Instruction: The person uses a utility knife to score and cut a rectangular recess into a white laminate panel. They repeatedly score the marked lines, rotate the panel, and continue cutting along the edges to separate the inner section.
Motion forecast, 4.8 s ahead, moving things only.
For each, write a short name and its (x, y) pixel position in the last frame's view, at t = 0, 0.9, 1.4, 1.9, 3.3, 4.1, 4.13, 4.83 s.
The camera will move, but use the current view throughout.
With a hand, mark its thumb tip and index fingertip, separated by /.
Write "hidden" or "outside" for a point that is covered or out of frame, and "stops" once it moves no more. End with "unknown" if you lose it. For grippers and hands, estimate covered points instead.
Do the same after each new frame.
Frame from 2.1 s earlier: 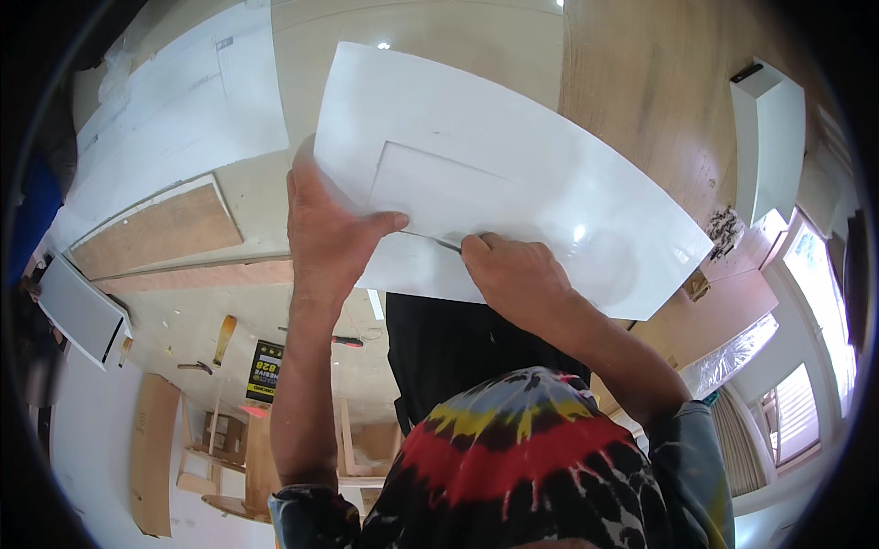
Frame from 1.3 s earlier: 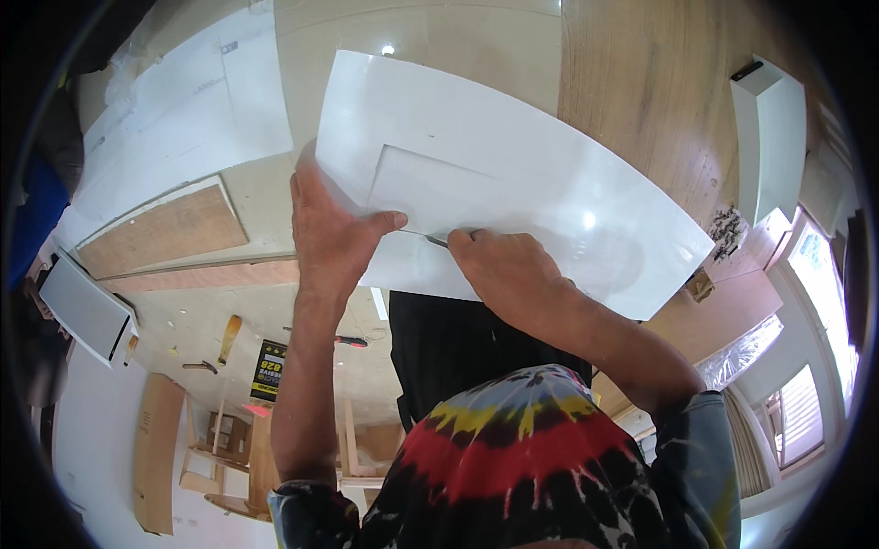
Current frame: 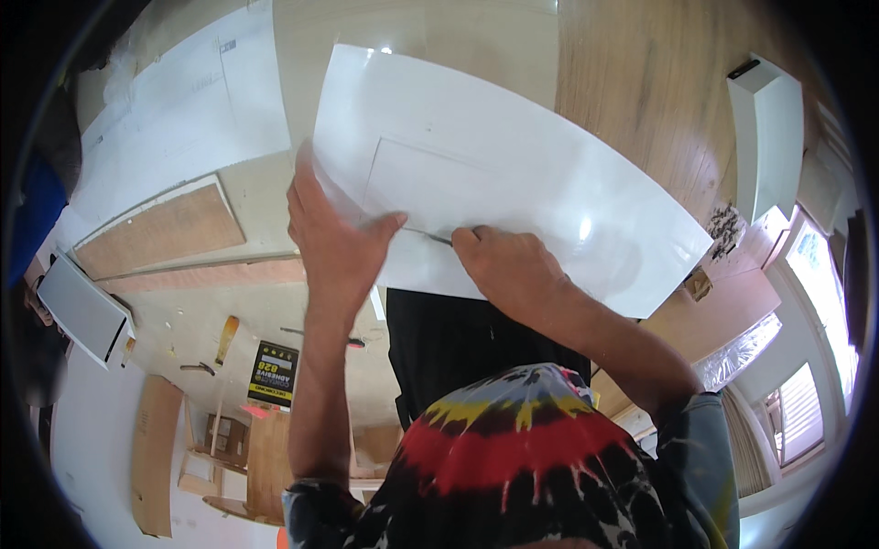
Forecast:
left hand: (402, 217)/(313, 146) (417, 218)/(308, 154) (417, 220)/(308, 154) (415, 219)/(307, 150) (414, 220)/(309, 149) (418, 226)/(309, 162) (418, 226)/(309, 162) (422, 218)/(311, 157)

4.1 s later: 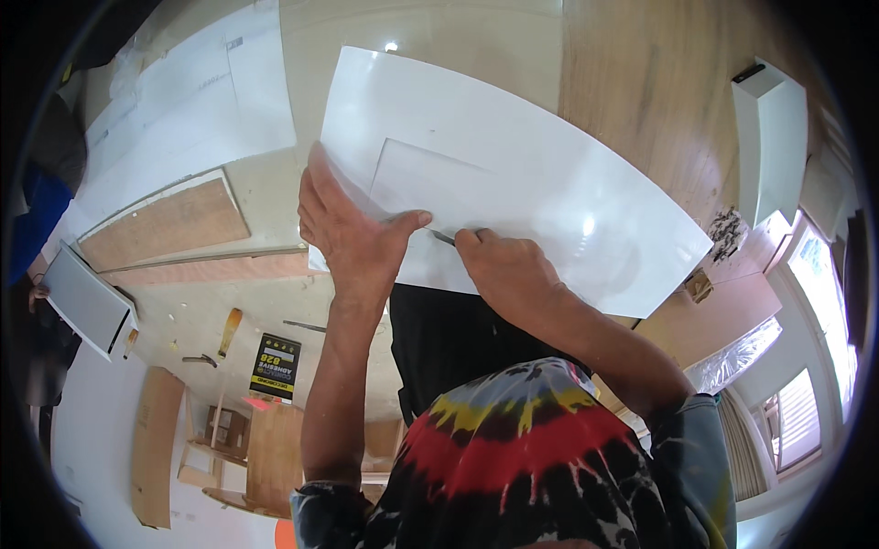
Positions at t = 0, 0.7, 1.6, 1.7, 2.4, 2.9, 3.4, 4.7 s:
yellow and black utility knife: (450, 242) (460, 237) (462, 236) (462, 237) (455, 233) (470, 225) (471, 216) (595, 325)
left hand: (420, 216)/(315, 153) (424, 208)/(317, 148) (424, 209)/(318, 147) (425, 209)/(318, 147) (422, 209)/(317, 147) (364, 203)/(302, 169) (380, 192)/(313, 153) (331, 174)/(323, 158)
right hand: (482, 259)/(479, 253) (488, 255)/(484, 246) (489, 253)/(487, 246) (488, 254)/(486, 246) (486, 253)/(483, 243) (471, 233)/(488, 236) (467, 225)/(484, 231) (618, 293)/(613, 295)

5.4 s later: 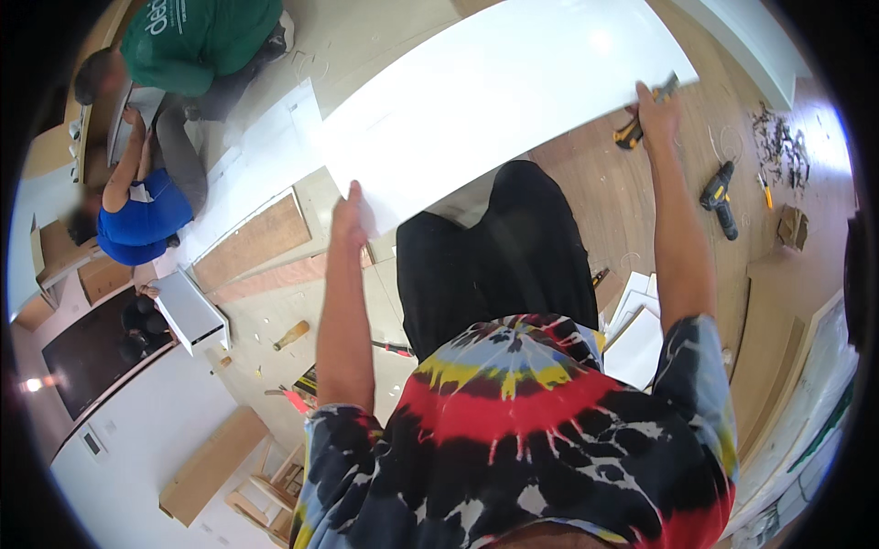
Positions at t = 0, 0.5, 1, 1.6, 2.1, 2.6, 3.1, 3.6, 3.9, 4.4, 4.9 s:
white laminate panel: (501, 89) (508, 104) (491, 117) (477, 111) (473, 110) (469, 114) (478, 115) (483, 115) (476, 118) (475, 115) (490, 124)
yellow and black utility knife: (636, 124) (537, 203) (457, 212) (452, 211) (449, 206) (453, 206) (440, 206) (435, 207) (433, 208) (444, 202) (429, 212)
left hand: (346, 183)/(357, 187) (405, 198)/(382, 200) (425, 172)/(356, 166) (424, 169)/(356, 162) (424, 168)/(355, 162) (427, 169)/(361, 163) (418, 173)/(360, 158) (419, 176)/(362, 157) (415, 173)/(361, 157) (420, 173)/(362, 159) (410, 182)/(362, 165)
right hand: (630, 83)/(643, 90) (519, 172)/(527, 177) (449, 213)/(465, 221) (443, 212)/(461, 221) (453, 219)/(463, 220) (452, 213)/(465, 218) (436, 211)/(451, 218) (437, 216)/(450, 221) (446, 227)/(448, 224) (439, 208)/(454, 214) (432, 224)/(443, 227)

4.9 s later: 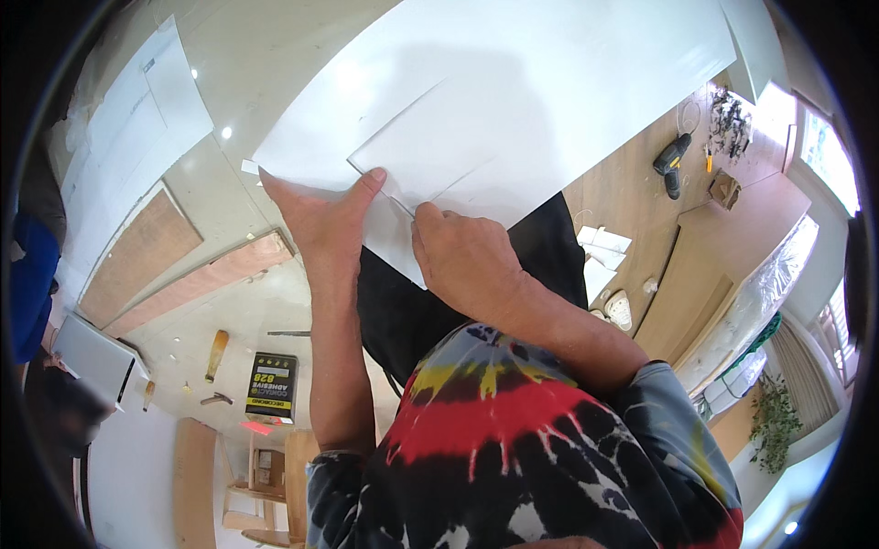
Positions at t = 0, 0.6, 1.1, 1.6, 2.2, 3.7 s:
yellow and black utility knife: (411, 214) (405, 220) (435, 198) (441, 203) stops
left hand: (381, 173)/(286, 142) (381, 174)/(286, 144) (393, 155)/(291, 135) stops
right hand: (420, 233)/(435, 235) (429, 250)/(433, 242) (441, 217)/(455, 219) (438, 215)/(458, 220) (440, 219)/(456, 222) (447, 223)/(458, 224)

